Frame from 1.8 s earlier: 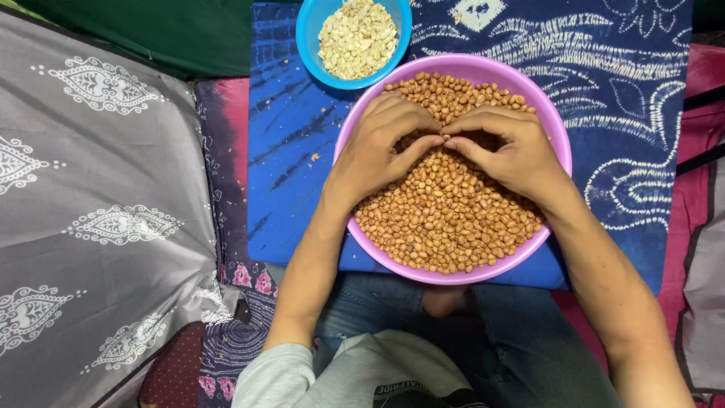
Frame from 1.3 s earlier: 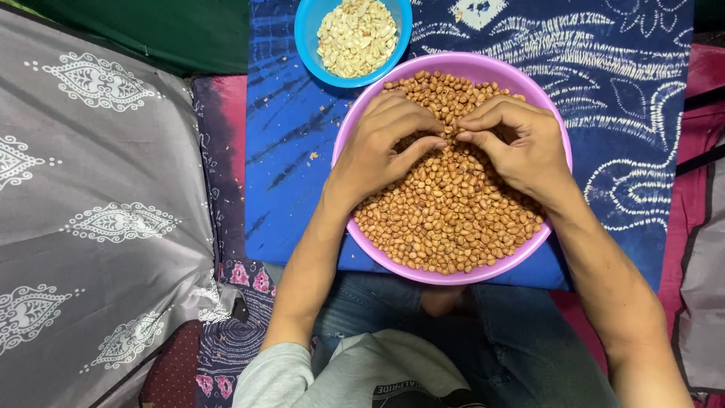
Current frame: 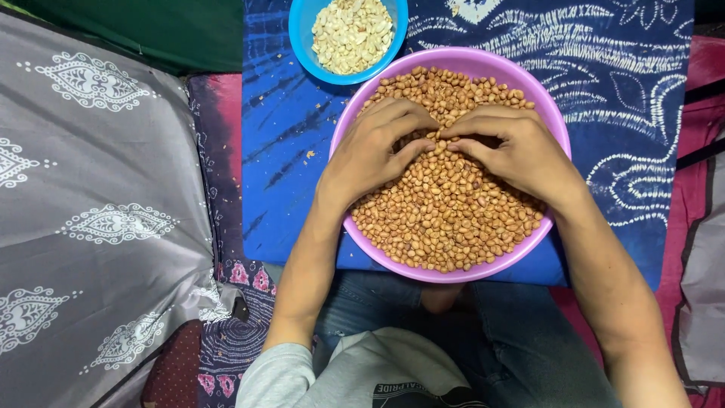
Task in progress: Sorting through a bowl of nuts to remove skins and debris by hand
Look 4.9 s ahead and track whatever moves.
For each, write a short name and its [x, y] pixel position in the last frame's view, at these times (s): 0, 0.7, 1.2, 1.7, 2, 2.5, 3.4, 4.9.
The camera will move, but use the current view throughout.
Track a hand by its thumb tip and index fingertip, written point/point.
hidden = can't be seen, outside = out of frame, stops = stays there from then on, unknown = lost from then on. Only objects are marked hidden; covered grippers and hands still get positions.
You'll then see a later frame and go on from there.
peanut: hidden [446, 136] [447, 142] [444, 135] [446, 135] [446, 136] [450, 133] [430, 120]
left hand: [431, 146]/[435, 128] [440, 146]/[444, 131] [444, 151]/[448, 139] [438, 137]/[444, 131] [433, 138]/[443, 137] [434, 137]/[440, 139] [441, 141]/[453, 133] [428, 131]/[429, 116]
right hand: [460, 148]/[446, 136] [452, 137]/[459, 138] [450, 142]/[452, 138] [453, 137]/[453, 127] [451, 136]/[458, 139] [451, 136]/[458, 137] [461, 126]/[460, 131] [465, 147]/[474, 139]

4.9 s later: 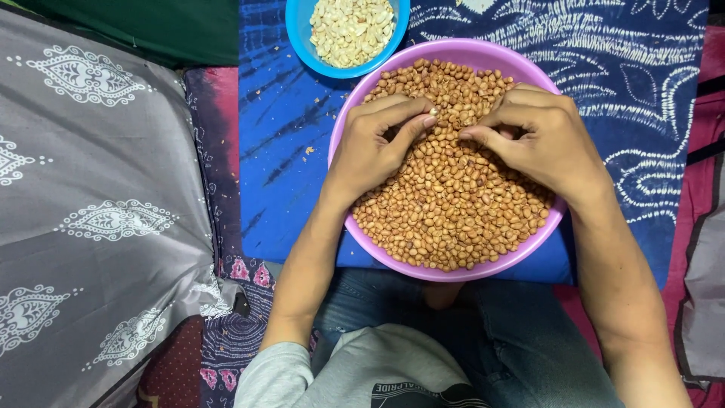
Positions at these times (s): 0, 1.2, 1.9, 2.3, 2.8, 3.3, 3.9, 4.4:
peanut: [433, 111] [447, 125] [424, 115] [388, 88] hidden hidden hidden hidden
left hand: [430, 123]/[431, 107] [431, 127]/[437, 117] [412, 122]/[415, 112] [355, 100]/[354, 90] [404, 120]/[399, 100] [440, 142]/[438, 124] [433, 137]/[449, 136] [432, 130]/[443, 126]
right hand: [469, 139]/[478, 131] [459, 126]/[461, 114] [440, 120]/[434, 103] [399, 93]/[393, 74] [418, 128]/[416, 115] [455, 136]/[457, 129] [453, 141]/[455, 139] [454, 135]/[455, 133]

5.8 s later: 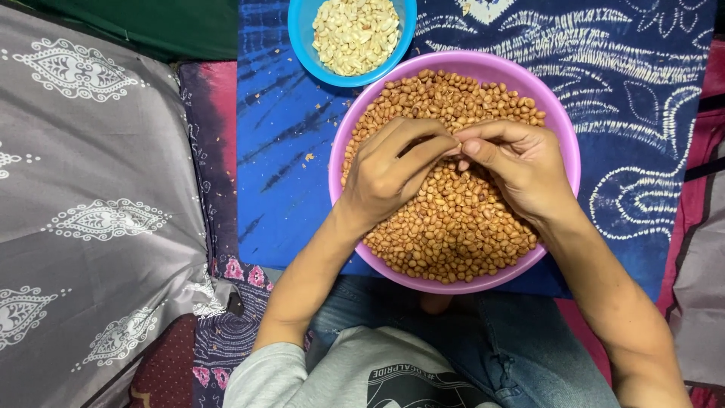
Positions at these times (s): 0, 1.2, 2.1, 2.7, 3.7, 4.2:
left hand: [446, 148]/[457, 141] [453, 156]/[454, 149] [447, 146]/[458, 137] [448, 151]/[463, 142] [410, 174]/[409, 166] [393, 164]/[399, 160]
right hand: [470, 149]/[464, 140] [473, 145]/[480, 134] [474, 146]/[480, 137] [462, 138]/[456, 131] [469, 164]/[460, 153] [461, 170]/[454, 158]

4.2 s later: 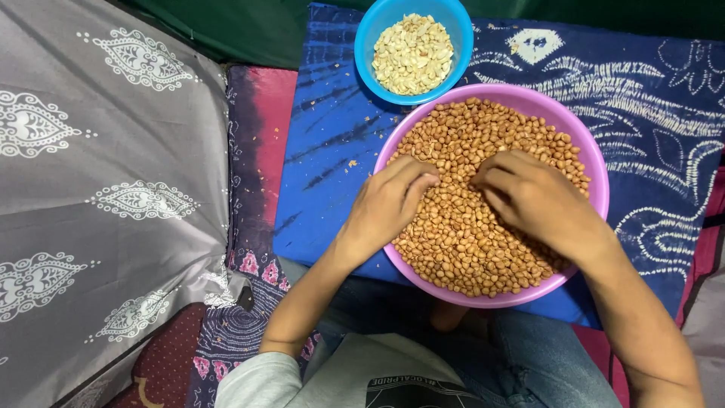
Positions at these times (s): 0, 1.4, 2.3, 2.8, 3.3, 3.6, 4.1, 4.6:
left hand: [429, 179]/[434, 176] [431, 177]/[439, 170] [419, 129]/[424, 116] [458, 144]/[458, 104] [484, 218]/[456, 145] [477, 193]/[455, 113] [437, 158]/[450, 119] [448, 168]/[460, 147]
right hand: [487, 194]/[480, 182] [480, 182]/[469, 168] [469, 177]/[456, 155] [521, 170]/[504, 153] [525, 186]/[510, 138] [494, 203]/[476, 167] [508, 185]/[485, 162] [500, 179]/[481, 152]

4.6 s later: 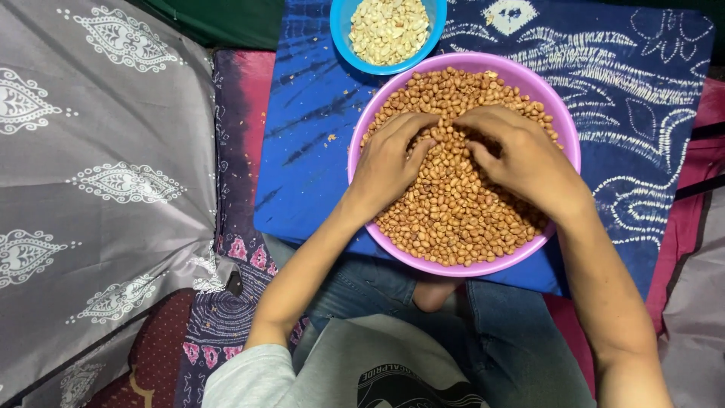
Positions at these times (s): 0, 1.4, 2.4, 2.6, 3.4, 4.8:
left hand: [429, 142]/[440, 120] [471, 130]/[470, 114] [474, 138]/[475, 117] [471, 136]/[471, 120] [471, 130]/[477, 130] [474, 129]/[478, 118]
right hand: [479, 149]/[460, 124] [470, 140]/[474, 126] [482, 125]/[484, 123] [482, 126]/[496, 117] [477, 133]/[480, 129] [485, 131]/[492, 121]

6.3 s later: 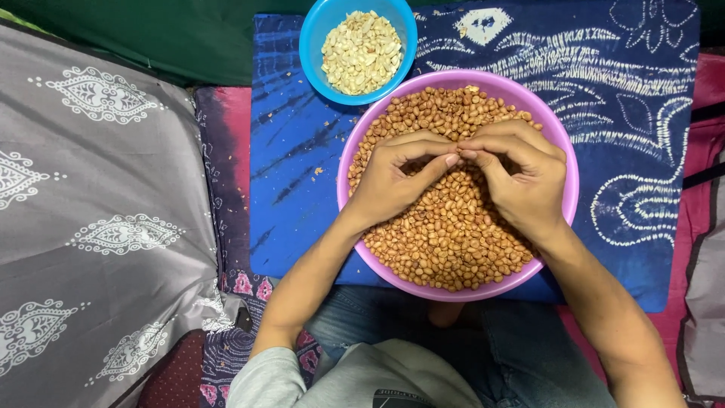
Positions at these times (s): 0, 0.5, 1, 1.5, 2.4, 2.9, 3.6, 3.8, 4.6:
left hand: [451, 159]/[464, 152] [443, 149]/[453, 136] [444, 151]/[446, 143] [449, 158]/[453, 150] [446, 145]/[451, 132] [445, 153]/[453, 144] [436, 150]/[449, 144] [437, 151]/[447, 145] [441, 155]/[451, 146]

